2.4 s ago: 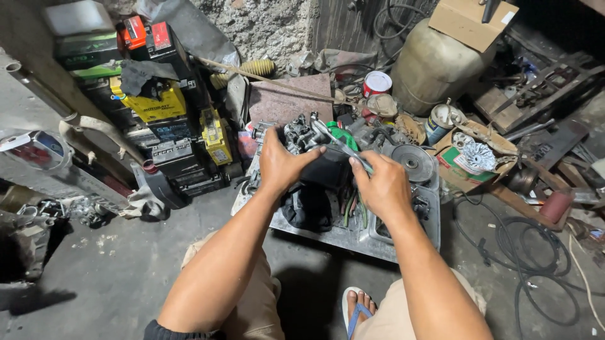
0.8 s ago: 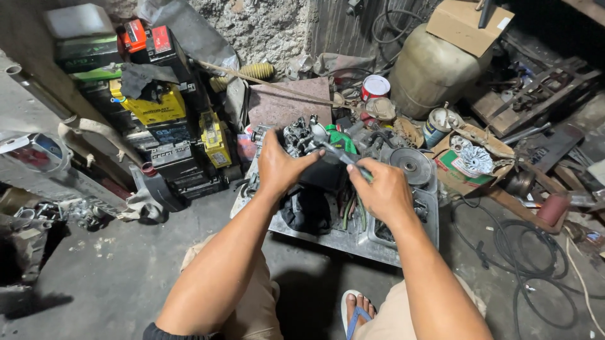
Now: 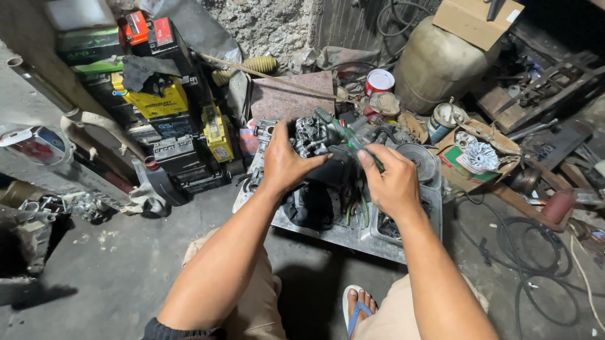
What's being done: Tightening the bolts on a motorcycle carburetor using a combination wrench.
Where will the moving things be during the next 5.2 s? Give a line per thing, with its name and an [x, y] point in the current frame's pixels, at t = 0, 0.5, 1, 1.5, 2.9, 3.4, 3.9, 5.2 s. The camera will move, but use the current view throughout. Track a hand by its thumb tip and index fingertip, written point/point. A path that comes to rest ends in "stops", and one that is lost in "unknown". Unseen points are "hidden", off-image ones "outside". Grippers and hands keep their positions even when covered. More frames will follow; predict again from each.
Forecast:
metal wrench with green handle: [351, 141] [354, 142] [364, 137] [365, 135] [352, 161] [348, 171] [348, 169] [350, 151]
left hand: [324, 159]/[293, 125] [323, 156]/[290, 123] [322, 157]/[289, 128] [333, 169]/[305, 132] [329, 163]/[300, 131] [329, 164]/[299, 132] stops
right hand: [363, 152]/[364, 149] [365, 155]/[370, 151] [372, 151]/[376, 151] [375, 151]/[376, 149] [357, 182]/[359, 179] [353, 182]/[358, 179] [353, 184]/[357, 179] [360, 159]/[365, 168]

